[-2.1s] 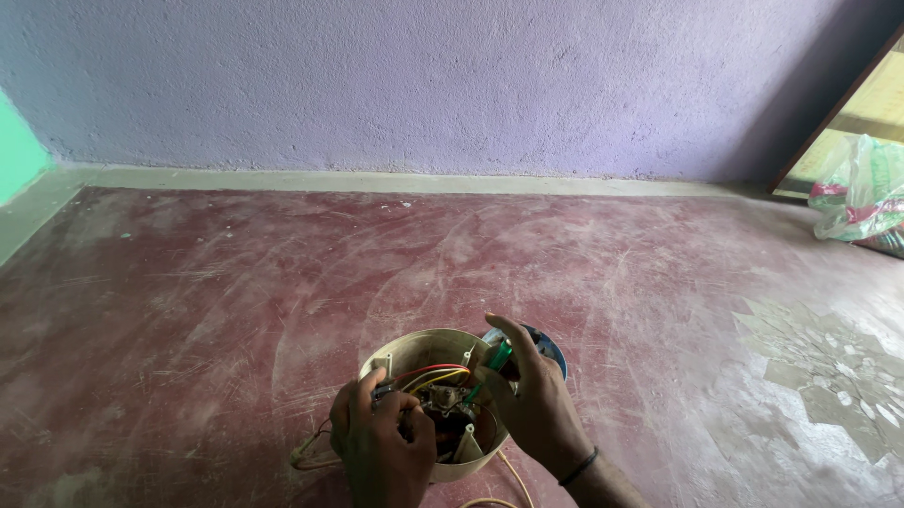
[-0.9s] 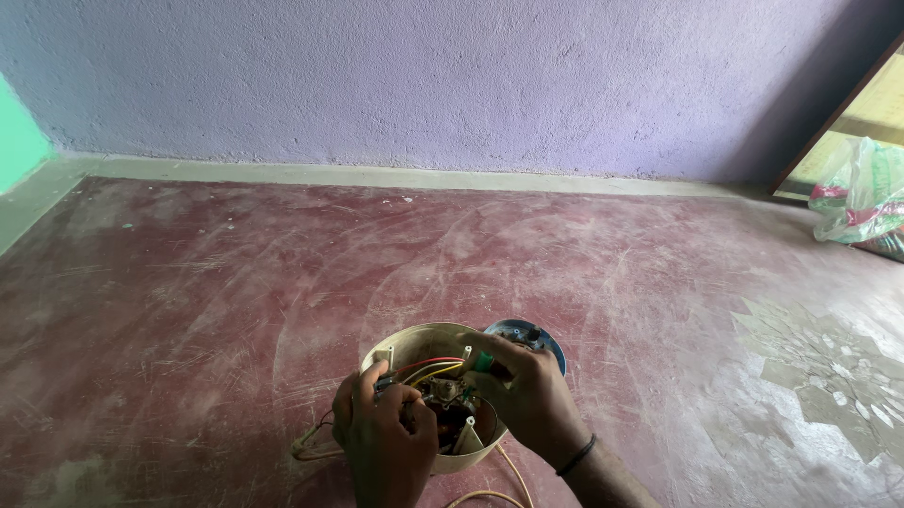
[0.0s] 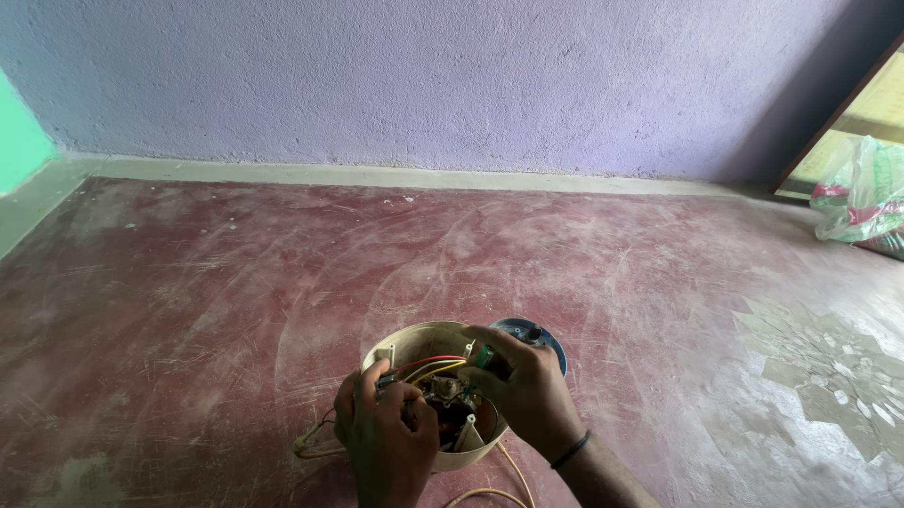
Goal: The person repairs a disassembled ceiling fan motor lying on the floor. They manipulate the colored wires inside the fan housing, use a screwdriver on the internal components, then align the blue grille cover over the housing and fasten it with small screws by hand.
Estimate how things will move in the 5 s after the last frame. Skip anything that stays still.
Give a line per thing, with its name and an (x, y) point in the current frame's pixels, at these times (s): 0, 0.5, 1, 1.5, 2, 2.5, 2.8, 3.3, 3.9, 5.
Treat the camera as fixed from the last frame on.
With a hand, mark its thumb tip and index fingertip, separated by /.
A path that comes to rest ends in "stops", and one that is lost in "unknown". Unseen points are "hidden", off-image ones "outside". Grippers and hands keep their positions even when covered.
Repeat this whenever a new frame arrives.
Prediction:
green screwdriver: (483, 357) (486, 365) (515, 346) (464, 371) (464, 366) (458, 375) (464, 374) (523, 338) (498, 356) (580, 397)
thin red and black lead wire: (319, 423) (319, 423) hidden hidden hidden hidden hidden hidden hidden (366, 389)
left hand: (416, 403)/(413, 397) (415, 403)/(413, 401) (393, 386)/(388, 387) (400, 387)/(394, 380) (402, 387)/(396, 382) (401, 387)/(396, 382) (398, 388)/(394, 381) (401, 385)/(396, 382) (406, 388)/(400, 384) (368, 394)/(361, 387)
right hand: (463, 376)/(466, 331) (481, 381)/(461, 333) (506, 340)/(516, 314) (449, 384)/(454, 341) (451, 380)/(458, 330) (449, 388)/(450, 369) (454, 386)/(455, 367) (512, 345)/(527, 314) (486, 360)/(496, 333) (560, 374)/(563, 391)

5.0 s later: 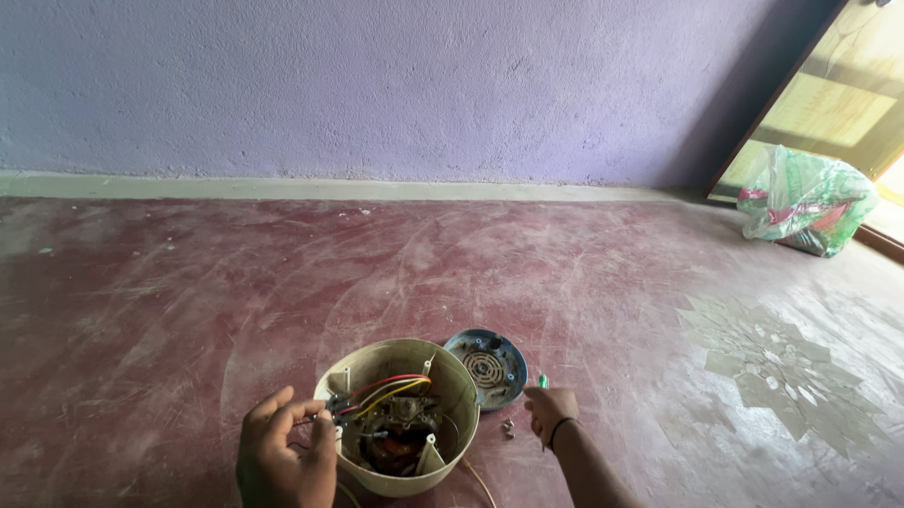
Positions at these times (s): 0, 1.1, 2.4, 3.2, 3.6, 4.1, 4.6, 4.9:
green screwdriver: (542, 402) (560, 334) (525, 375) (523, 380) (524, 383) (496, 407) (548, 390) (561, 387)
blue grille cover: (484, 370) (501, 284) (444, 345) (422, 413) (423, 417) (376, 378) (452, 340) (469, 363)
thin red and black lead wire: (322, 415) (334, 414) (310, 400) (329, 417) (321, 416) (311, 415) (302, 413) (292, 395)
left hand: (325, 420)/(317, 413) (361, 436)/(354, 404) (298, 409)/(296, 393) (356, 398)/(345, 420) (353, 395)/(345, 438) (306, 397)/(318, 444) (284, 410)/(303, 392) (285, 400)/(287, 391)
right hand: (523, 381)/(527, 398) (544, 312)/(545, 319) (508, 359)/(503, 368) (487, 366)/(486, 380) (486, 362)/(488, 382) (456, 382)/(466, 411) (523, 341)/(529, 371) (540, 331)/(537, 360)

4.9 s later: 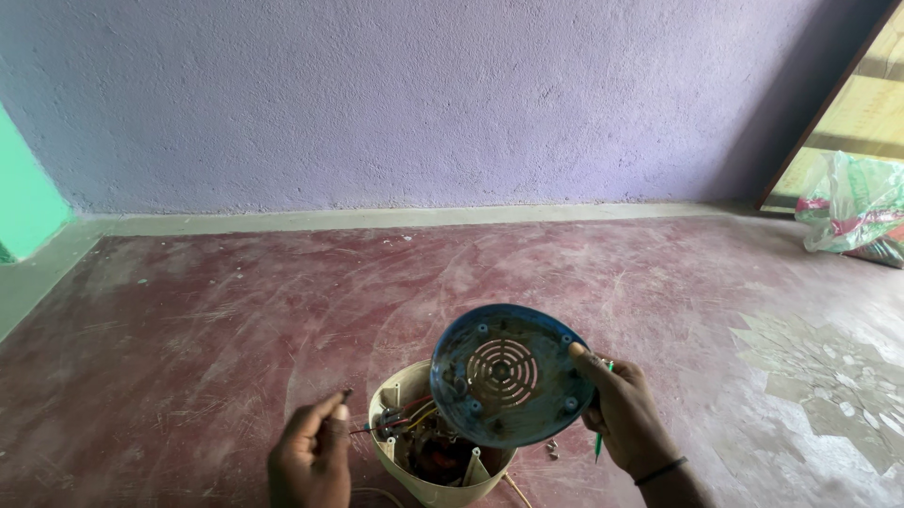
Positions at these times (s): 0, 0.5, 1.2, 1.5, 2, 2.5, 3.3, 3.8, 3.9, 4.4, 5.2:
green screwdriver: (605, 406) (614, 409) (584, 404) (580, 404) (579, 402) (582, 385) (575, 380) (559, 406) (555, 405) (532, 448) hidden
blue grille cover: (510, 375) (529, 365) (489, 403) (488, 406) (486, 406) (485, 400) (485, 403) (476, 407) (475, 405) (474, 412) (485, 398)
thin red and black lead wire: (346, 409) (302, 440) (405, 423) (406, 429) (404, 430) (404, 423) (404, 421) (411, 429) (413, 429) (401, 430) (409, 426)
left hand: (340, 414)/(342, 406) (275, 411)/(288, 399) (407, 436)/(410, 422) (407, 443)/(407, 429) (407, 445)/(405, 433) (411, 441)/(408, 423) (415, 437)/(412, 423) (414, 434)/(411, 427) (412, 434)/(411, 429) (398, 438)/(396, 423) (413, 440)/(411, 422)
right hand: (581, 349)/(578, 379) (603, 341)/(596, 365) (557, 352)/(532, 368) (551, 354)/(529, 368) (548, 355)/(527, 369) (546, 370)/(535, 359) (542, 365)/(528, 359) (537, 350)/(519, 373) (536, 349)/(516, 371) (513, 385)/(500, 387) (548, 374)/(516, 378)

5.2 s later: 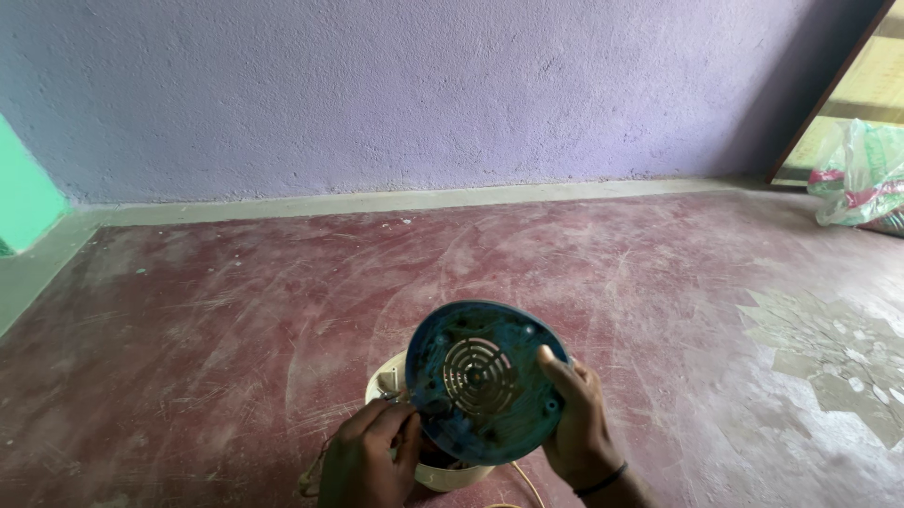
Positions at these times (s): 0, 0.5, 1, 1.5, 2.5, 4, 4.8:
green screwdriver: hidden hidden (528, 394) (522, 411) (516, 387) (539, 410) (502, 407)
blue grille cover: (484, 381) (491, 368) (442, 365) (361, 349) (378, 355) (419, 378) (426, 381)
thin red and black lead wire: (410, 409) (411, 376) (329, 380) (262, 379) (281, 378) (334, 400) (348, 406)
short black wire: hidden hidden hidden hidden (482, 398) (506, 399) (465, 425)
left hand: (413, 423)/(412, 406) (432, 440)/(417, 393) (437, 431)/(430, 414) (379, 414)/(363, 393) (396, 418)/(383, 394) (449, 442)/(440, 424) (382, 406)/(383, 423)
right hand: (548, 356)/(516, 360) (563, 333)/(523, 334) (550, 329)/(504, 360) (515, 410)/(484, 406) (499, 405)/(483, 393) (508, 375)/(500, 386) (475, 423)/(468, 412)

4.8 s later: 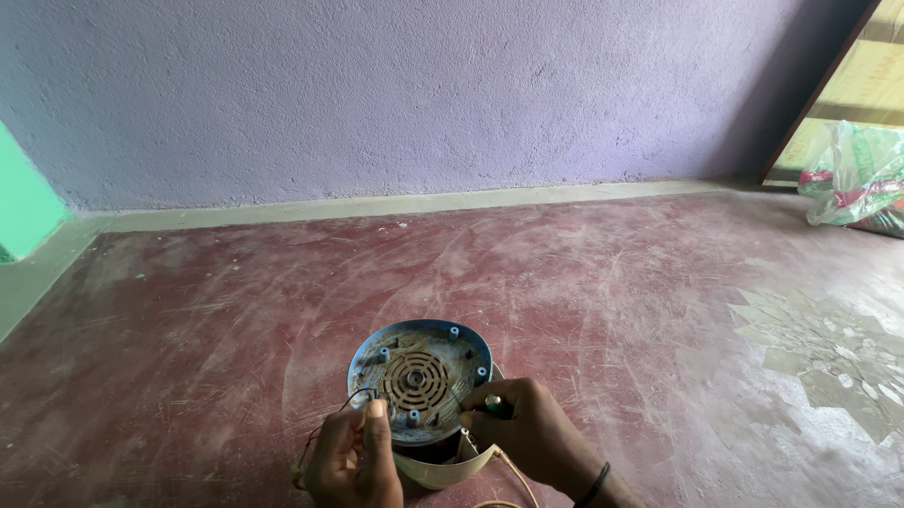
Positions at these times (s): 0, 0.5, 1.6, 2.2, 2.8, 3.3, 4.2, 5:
green screwdriver: (494, 405) (485, 427) (498, 416) (501, 414) (499, 412) (496, 420) (490, 429) (501, 415)
short black wire: (459, 423) (440, 430) (444, 422) (447, 416) (448, 420) (446, 422) (440, 425) (451, 414)
left hand: (378, 406)/(378, 422) (416, 411)/(427, 410) (425, 409)/(432, 401) (419, 410)/(421, 392) (431, 417)/(423, 414) (433, 419)/(426, 422) (416, 418)/(420, 451) (434, 429)/(432, 393)
right hand: (468, 421)/(462, 411) (461, 449)/(453, 436) (460, 429)/(454, 418) (464, 424)/(459, 416) (469, 424)/(463, 411) (462, 428)/(459, 412) (460, 432)/(453, 422) (470, 425)/(464, 412)

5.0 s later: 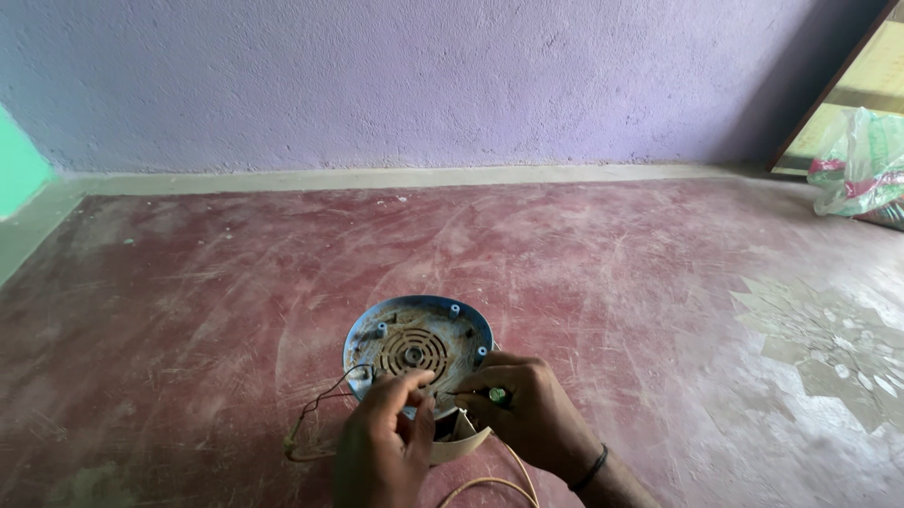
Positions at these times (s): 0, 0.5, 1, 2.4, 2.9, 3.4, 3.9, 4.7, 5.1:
green screwdriver: (499, 395) (496, 399) (487, 405) (449, 404) (443, 407) (442, 408) (440, 413) (450, 416) (450, 406)
thin red and black lead wire: (335, 387) (335, 387) (343, 378) (351, 385) (346, 386) (349, 386) stops
short black wire: (448, 392) (445, 399) (449, 392) (410, 389) stops
left hand: (430, 406)/(429, 371) (427, 399)/(427, 382) (328, 378)/(324, 372) (374, 394)/(364, 372) (367, 398)/(359, 377) (371, 394)/(363, 376) (369, 392)/(365, 371) (375, 392)/(370, 370) (379, 389)/(375, 371)
right hand: (467, 404)/(461, 390) (466, 408)/(458, 394) (461, 405)/(452, 389) (426, 405)/(422, 387) (421, 408)/(419, 392) (421, 408)/(417, 394) (426, 409)/(416, 390) (424, 400)/(422, 387) (426, 396)/(425, 382)

